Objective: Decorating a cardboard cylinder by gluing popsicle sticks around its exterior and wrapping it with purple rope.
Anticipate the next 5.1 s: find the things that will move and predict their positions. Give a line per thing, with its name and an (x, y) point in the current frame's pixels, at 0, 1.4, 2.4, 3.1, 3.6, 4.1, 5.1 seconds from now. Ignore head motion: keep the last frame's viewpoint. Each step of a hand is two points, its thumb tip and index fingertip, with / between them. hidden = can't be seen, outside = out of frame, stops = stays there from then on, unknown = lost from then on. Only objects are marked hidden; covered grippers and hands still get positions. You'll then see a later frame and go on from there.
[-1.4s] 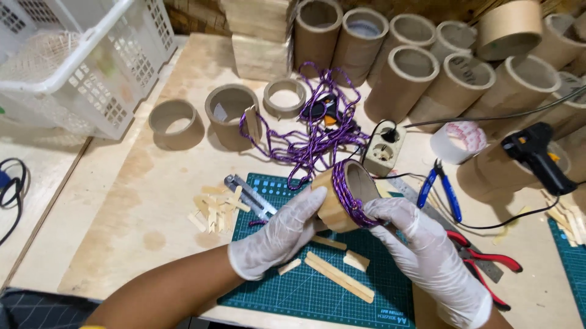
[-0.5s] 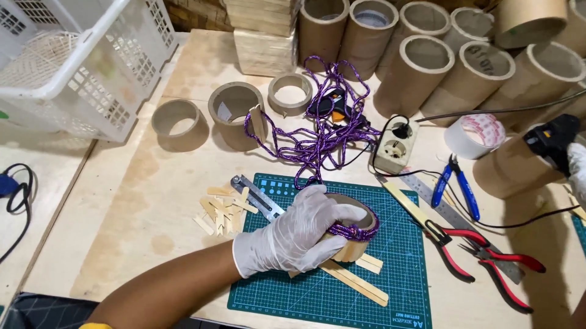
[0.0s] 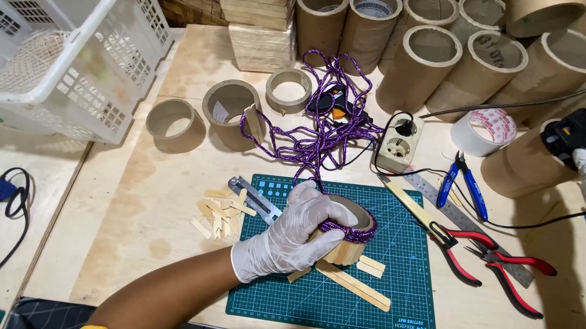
cardboard cylinder with popsicle sticks and purple rope: (346, 230) (338, 244) (341, 230) (349, 213) (352, 211) (353, 213) (350, 217)
black hot glue gun: (568, 137) (429, 240) (411, 240) (393, 227) (387, 230) stops
left hand: (337, 230)/(348, 226) (331, 225)/(340, 224) (354, 268)/(355, 246) (345, 242)/(347, 225) (348, 244)/(350, 231) (331, 233)/(343, 219) (340, 250)/(345, 242)
right hand: (545, 111)/(542, 90) (450, 266)/(427, 233) (379, 261)/(380, 223) (373, 240)/(367, 222) (371, 242)/(368, 227) (373, 243)/(369, 222) (359, 252)/(362, 227)

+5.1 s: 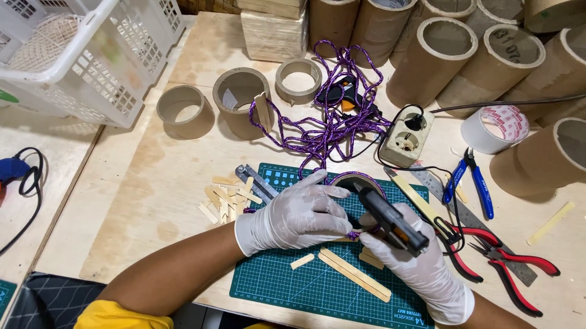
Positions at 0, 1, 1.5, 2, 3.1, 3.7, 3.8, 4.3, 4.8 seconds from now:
cardboard cylinder with popsicle sticks and purple rope: (355, 205) (356, 205) (357, 204) (354, 197) (373, 206) (441, 182) (436, 178) (425, 176) (427, 176)
black hot glue gun: (392, 219) (385, 224) (435, 204) (579, 133) outside stops
left hand: (343, 236)/(350, 229) (344, 231)/(349, 224) (338, 236)/(349, 214) (344, 213)/(346, 197) (366, 215)/(369, 197) (440, 214)/(445, 165) (436, 214)/(434, 161) (428, 209)/(424, 163) (427, 209)/(422, 164)
right hand: (362, 239)/(367, 215) (360, 246)/(367, 219) (407, 222)/(410, 190) (534, 209)/(533, 177) (423, 260)/(427, 166) (419, 195)/(472, 140) (416, 198)/(477, 151) (406, 198)/(461, 160) (429, 203)/(460, 162)

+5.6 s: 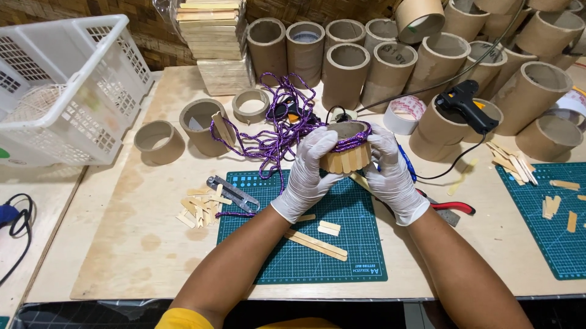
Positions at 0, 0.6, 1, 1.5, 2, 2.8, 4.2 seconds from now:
cardboard cylinder with popsicle sticks and purple rope: (346, 147) (346, 147) (345, 147) (345, 146) (345, 146) (345, 146) (335, 134)
left hand: (354, 171)/(336, 137) (353, 171)/(335, 138) (352, 170)/(335, 137) (352, 166)/(332, 135) (351, 165)/(333, 135) (349, 165)/(335, 138) (345, 158)/(340, 143)
right hand: (368, 161)/(358, 131) (366, 160)/(355, 133) (364, 158)/(354, 139) (364, 159)/(378, 128) (369, 162)/(363, 132) (368, 159)/(356, 131) (379, 148)/(373, 140)

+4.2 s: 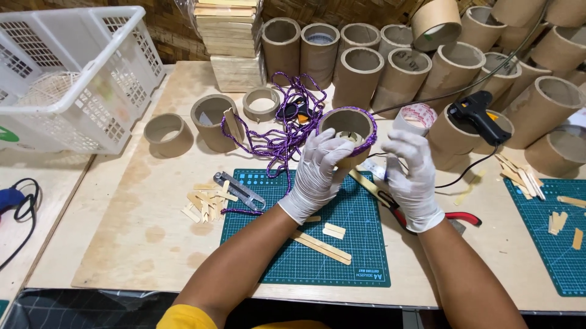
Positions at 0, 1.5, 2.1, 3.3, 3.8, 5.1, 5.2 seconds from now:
cardboard cylinder with popsicle sticks and purple rope: (347, 136) (352, 143) (352, 143) (353, 159) (354, 161) (327, 174) (317, 175)
left hand: (354, 161)/(351, 146) (357, 167)/(347, 143) (359, 166)/(347, 142) (330, 182)/(334, 128) (324, 183)/(331, 126) (327, 202)/(323, 166) (320, 199)/(318, 177)
right hand: (390, 153)/(385, 145) (383, 163)/(373, 147) (383, 160)/(373, 145) (363, 179)/(382, 130) (365, 179)/(385, 135) (364, 190)/(368, 143) (360, 196)/(360, 163)

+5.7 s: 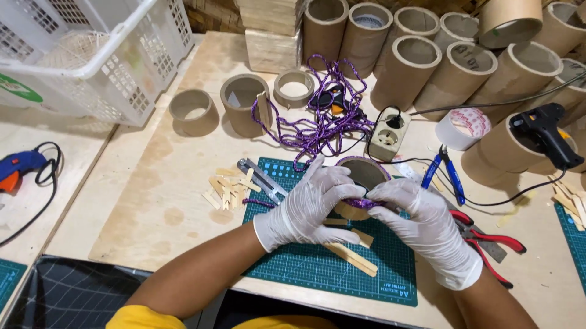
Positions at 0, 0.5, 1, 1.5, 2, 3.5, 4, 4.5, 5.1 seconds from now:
cardboard cylinder with popsicle sticks and purple rope: (361, 187) (350, 189) (350, 190) (351, 187) (350, 220) (344, 209) (333, 210) stops
black hot glue gun: (545, 133) (545, 133) (545, 133) (545, 133) (545, 133) hidden (443, 242) (412, 250) (410, 245)
left hand: (359, 244)/(363, 190) (351, 214)/(350, 207) (348, 214)/(351, 209) (352, 213)/(351, 212) (355, 207)/(356, 203) (354, 239)/(364, 196) (345, 241)/(352, 206) (345, 232)/(348, 202) (345, 228)/(346, 199)
right hand: (370, 207)/(370, 192) (357, 214)/(354, 205) (357, 217)/(354, 208) (360, 214)/(353, 208) (361, 209)/(359, 210) unknown

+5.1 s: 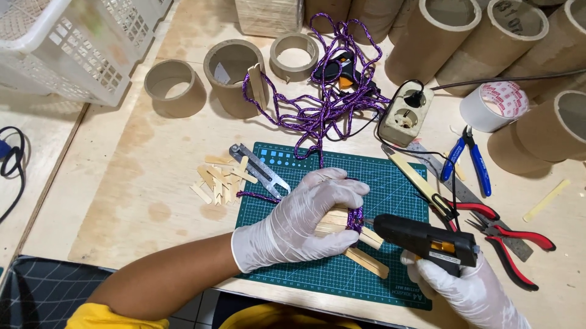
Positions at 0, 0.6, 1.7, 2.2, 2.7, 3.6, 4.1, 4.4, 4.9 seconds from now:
cardboard cylinder with popsicle sticks and purple rope: (341, 218) (340, 218) (340, 216) (344, 218) (342, 217) (340, 221) (339, 220) (334, 214) (330, 211)
black hot glue gun: (426, 240) (428, 242) (415, 256) outside outside stops
short popsicle stick piece: (460, 172) (460, 172) (460, 172) (460, 172) (460, 172) hidden hidden (478, 173) (358, 230)
left hand: (357, 237)/(359, 205) (353, 233)/(358, 200) (356, 233)/(357, 198) (345, 228)/(362, 197) (355, 254)/(365, 196) (351, 259)/(365, 192) (350, 258)/(364, 191) (344, 243)/(358, 187) (341, 228)/(354, 185)
right hand: (416, 261)/(404, 253) (420, 267)/(418, 243) (405, 278)/(399, 261) outside outside/(578, 170) (465, 178)/(461, 176) (454, 183)/(460, 182) (490, 183)/(479, 167) (366, 228)/(360, 220)

